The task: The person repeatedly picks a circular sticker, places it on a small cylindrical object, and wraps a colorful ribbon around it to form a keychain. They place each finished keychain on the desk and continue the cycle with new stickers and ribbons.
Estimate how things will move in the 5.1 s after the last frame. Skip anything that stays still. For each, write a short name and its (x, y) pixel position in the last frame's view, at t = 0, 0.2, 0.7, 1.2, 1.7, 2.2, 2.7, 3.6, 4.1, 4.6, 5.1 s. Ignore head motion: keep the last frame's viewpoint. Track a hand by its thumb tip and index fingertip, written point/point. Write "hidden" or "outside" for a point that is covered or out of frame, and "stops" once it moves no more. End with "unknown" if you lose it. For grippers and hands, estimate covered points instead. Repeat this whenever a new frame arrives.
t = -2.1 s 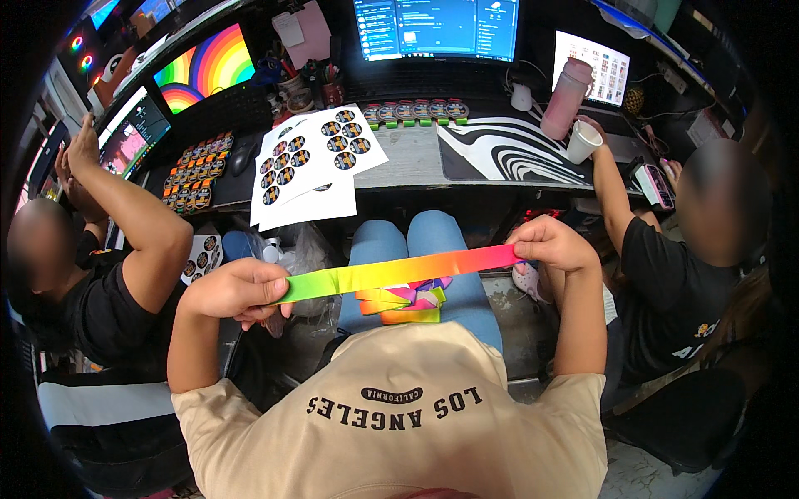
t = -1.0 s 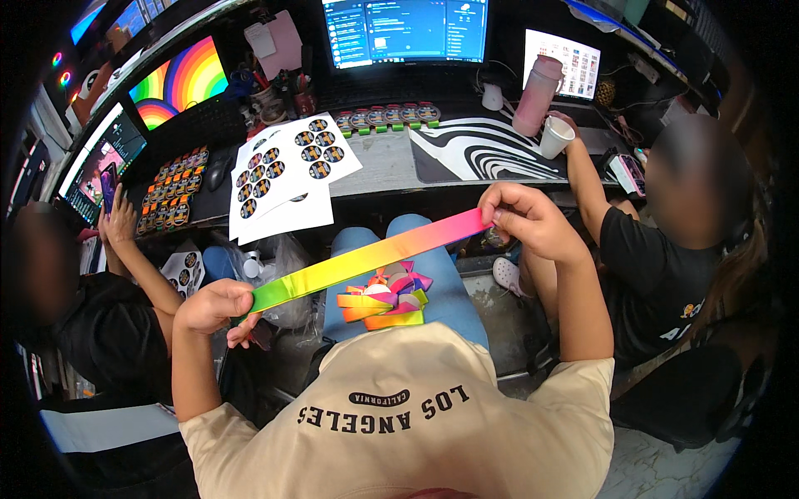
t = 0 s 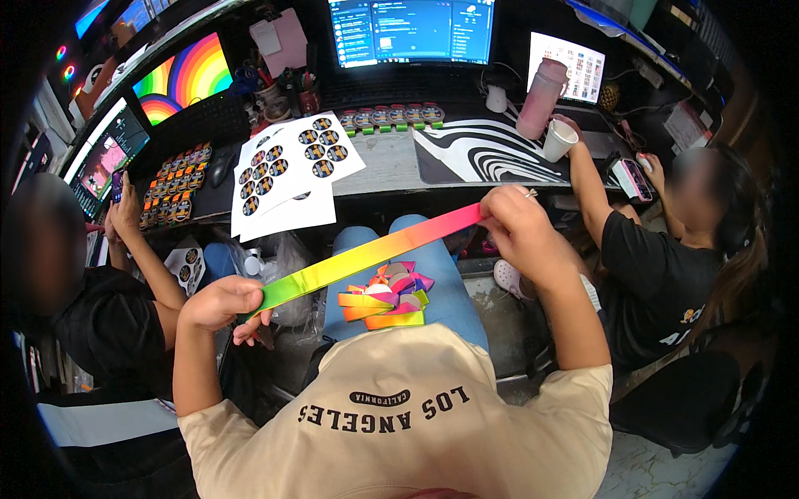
medal with rainbow ribbon: (372, 253) (380, 243) (398, 205) (391, 186) (404, 208) (399, 224) (407, 204) (440, 262) (431, 297) (422, 245) (422, 224)
left hand: (259, 293)/(264, 321) (272, 309)/(291, 329) (365, 204)/(403, 233) (429, 128)/(453, 121) (413, 172)/(413, 122) (404, 171)/(407, 128) (387, 145)/(384, 119) (390, 297)/(438, 263) (390, 264)/(431, 250) (421, 253)/(436, 210) (414, 250)/(426, 204)
right hand: (491, 222)/(488, 207) (511, 184)/(502, 167) (532, 107)/(528, 83) (507, 129)/(504, 121) (410, 262)/(403, 242) (403, 275)/(401, 255) (418, 254)/(423, 244) (419, 262)/(414, 258) (454, 262)/(466, 268) (444, 242)/(443, 193) (433, 211)/(441, 184)

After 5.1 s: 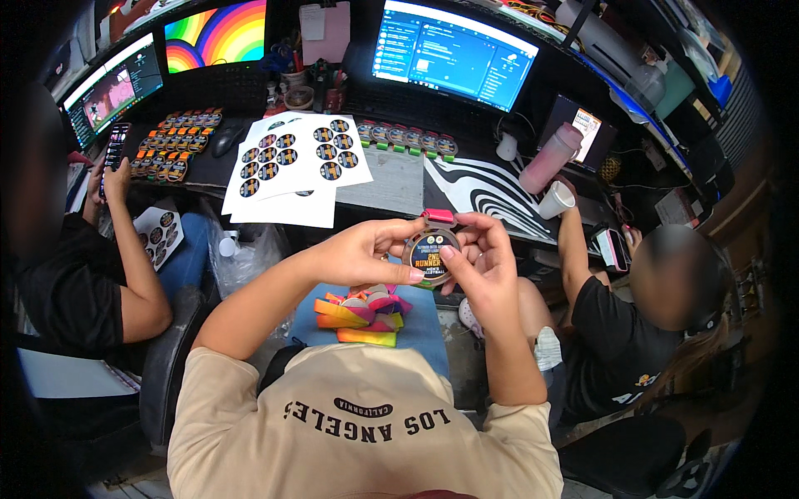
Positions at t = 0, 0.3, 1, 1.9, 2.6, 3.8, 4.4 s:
medal with rainbow ribbon: (432, 254) (432, 245) (422, 231) (429, 230) (432, 227) (467, 161) (464, 162)
left hand: (421, 278)/(437, 236) (421, 265)/(433, 224) (411, 241)/(426, 216) (426, 197)/(438, 193) (420, 199)/(427, 197) (475, 198)/(472, 175) (476, 194)/(471, 173)
right hand: (447, 245)/(458, 221) (447, 236)/(454, 235) (437, 224)/(448, 206) (441, 223)/(446, 206) (442, 221)/(450, 204) (474, 159)/(474, 153) (470, 160)/(472, 156)

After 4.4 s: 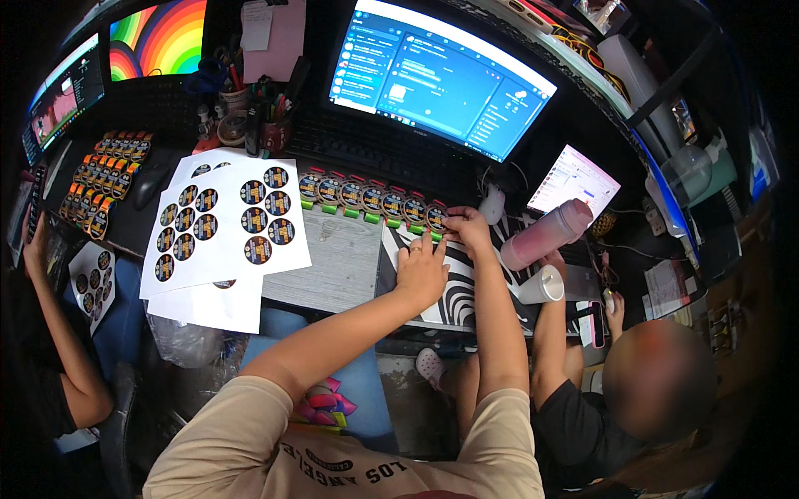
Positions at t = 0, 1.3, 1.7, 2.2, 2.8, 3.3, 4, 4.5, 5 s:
left hand: (446, 268)/(443, 240) (412, 257)/(399, 221) (413, 258)/(398, 223) (424, 265)/(422, 238) (429, 269)/(423, 242) (354, 287)/(338, 253) (370, 297)/(353, 260) (397, 328)/(395, 289) (293, 394)/(292, 384)
right hand: (444, 219)/(448, 211) (408, 219)/(410, 202) (405, 219)/(407, 205) (448, 210)/(452, 204) (442, 217)/(449, 212) (454, 257)/(463, 248) (456, 269)/(463, 262) (457, 267)/(464, 260) (395, 347)/(397, 341)

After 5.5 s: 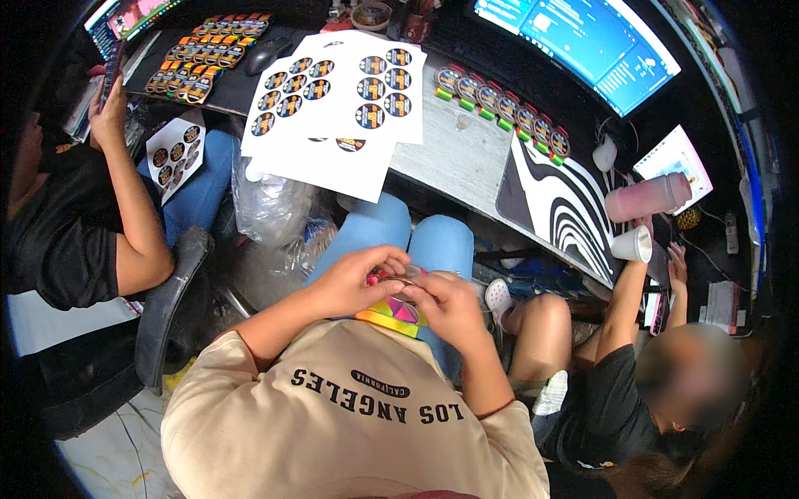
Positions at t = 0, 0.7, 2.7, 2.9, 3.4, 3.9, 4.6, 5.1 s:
medal with rainbow ribbon: (402, 274) (432, 246) (315, 210) (316, 223) (328, 225) (340, 225) (342, 232) (341, 234)
white sheet of round stickers: (337, 94) (337, 94) (367, 143) (380, 150) (388, 153) (396, 159) (393, 152) (391, 151)
round black sticker: (262, 124) (262, 124) (287, 162) (311, 178) (338, 184) (349, 186) stops
left hand: (399, 290)/(404, 278) (299, 270)/(300, 278) (295, 186)/(317, 161) (319, 186)/(320, 168) (328, 187)/(341, 170) (328, 186)/(343, 169) (329, 192)/(345, 175) (327, 193)/(344, 177)
right hand: (412, 291)/(413, 283) (463, 242)/(459, 240) (409, 201)/(403, 184) (399, 198)/(399, 185) (355, 179)/(361, 165) (363, 182)/(370, 166) (366, 184)/(371, 172) (363, 187)/(367, 174)

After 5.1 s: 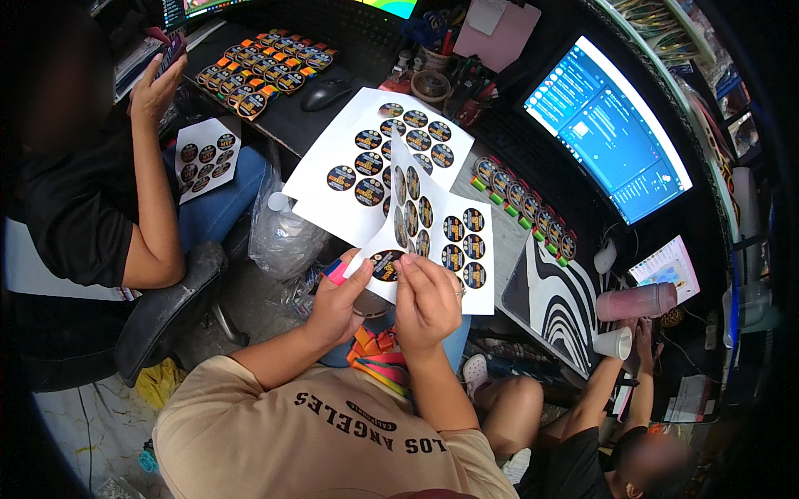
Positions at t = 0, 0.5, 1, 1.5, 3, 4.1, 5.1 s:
medal with rainbow ribbon: (367, 301) (335, 276) (336, 275) (335, 274) (326, 274) (341, 294) (360, 231)
white sheet of round stickers: (427, 235) (425, 232) (421, 240) (419, 244) (415, 289) (418, 291) (403, 271)
round black sticker: (387, 266) (390, 268) (396, 274) (397, 273) (394, 281) (412, 303) (414, 342)
left hand: (364, 261)/(380, 248) (365, 267)/(382, 252) (373, 277)/(387, 251) (378, 278)/(395, 257) (373, 266)/(395, 257) (404, 291)/(423, 284) (396, 213)/(421, 218)
right hand: (399, 265)/(408, 256) (404, 263)/(411, 248) (414, 265)/(420, 256) (414, 266)/(421, 260) (415, 274)/(426, 256) (424, 292)/(439, 286) (427, 345)/(438, 351)

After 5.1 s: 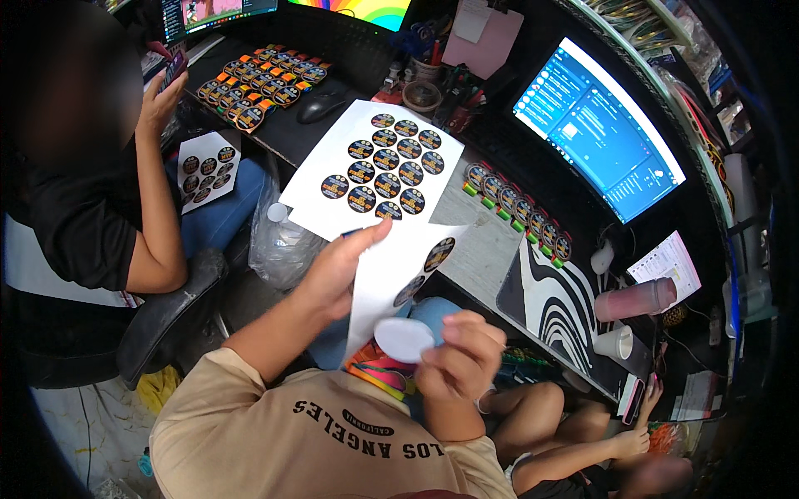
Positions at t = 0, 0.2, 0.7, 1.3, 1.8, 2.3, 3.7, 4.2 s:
medal with rainbow ribbon: (351, 235) (328, 223) (288, 203) (393, 318) (414, 317) stops
white sheet of round stickers: (393, 272) (394, 223) (390, 183) (384, 191) stops
round black sticker: (403, 339) (469, 357) (502, 318) (453, 309) (423, 328) (421, 320) (417, 315) (413, 313)
left hand: (384, 216)/(410, 221) (335, 135)/(367, 142) (284, 153)/(279, 152) (380, 273)/(421, 296) (411, 270)/(449, 294) (412, 268)/(451, 291) (410, 270)/(447, 288) (401, 265)/(442, 281)
right hand: (416, 342)/(426, 347) (474, 362)/(485, 370) (506, 328)/(517, 331) (471, 317)/(482, 302) (447, 326)/(462, 291) (445, 318)/(463, 295) (438, 313)/(453, 301) (425, 321)/(449, 305)

